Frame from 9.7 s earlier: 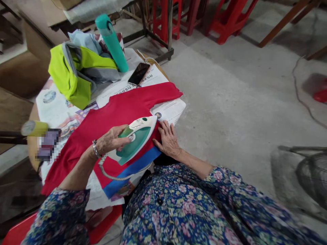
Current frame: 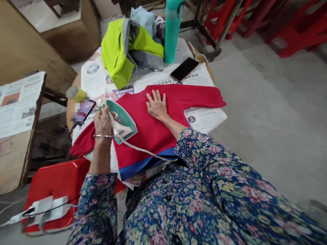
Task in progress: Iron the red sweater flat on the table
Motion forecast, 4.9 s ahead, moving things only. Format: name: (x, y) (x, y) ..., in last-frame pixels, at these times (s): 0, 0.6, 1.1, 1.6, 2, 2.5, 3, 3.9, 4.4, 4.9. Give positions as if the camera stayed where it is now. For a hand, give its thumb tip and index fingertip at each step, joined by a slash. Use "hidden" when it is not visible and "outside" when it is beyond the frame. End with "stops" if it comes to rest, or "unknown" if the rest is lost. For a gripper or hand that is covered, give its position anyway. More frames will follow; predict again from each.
green and white iron: (119, 122) (138, 142) (132, 138) (124, 152) (137, 143) (162, 139) (162, 143) (181, 124) (170, 110) (172, 103)
left hand: (113, 98)/(107, 110) (139, 135)/(133, 144) (133, 126)/(127, 136) (123, 145)/(118, 154) (142, 135)/(133, 142) (172, 130)/(159, 136) (139, 116)/(142, 118) (149, 121)/(145, 112) (152, 123)/(145, 112) (153, 123)/(144, 113)
right hand: (147, 104)/(145, 94) (147, 103)/(145, 94) (148, 103)/(146, 94) (147, 103)/(145, 93) (161, 109)/(156, 102) (167, 106)/(162, 99) (164, 130)/(165, 132) (176, 116)/(182, 97) (163, 107)/(157, 90) (162, 97)/(157, 85)

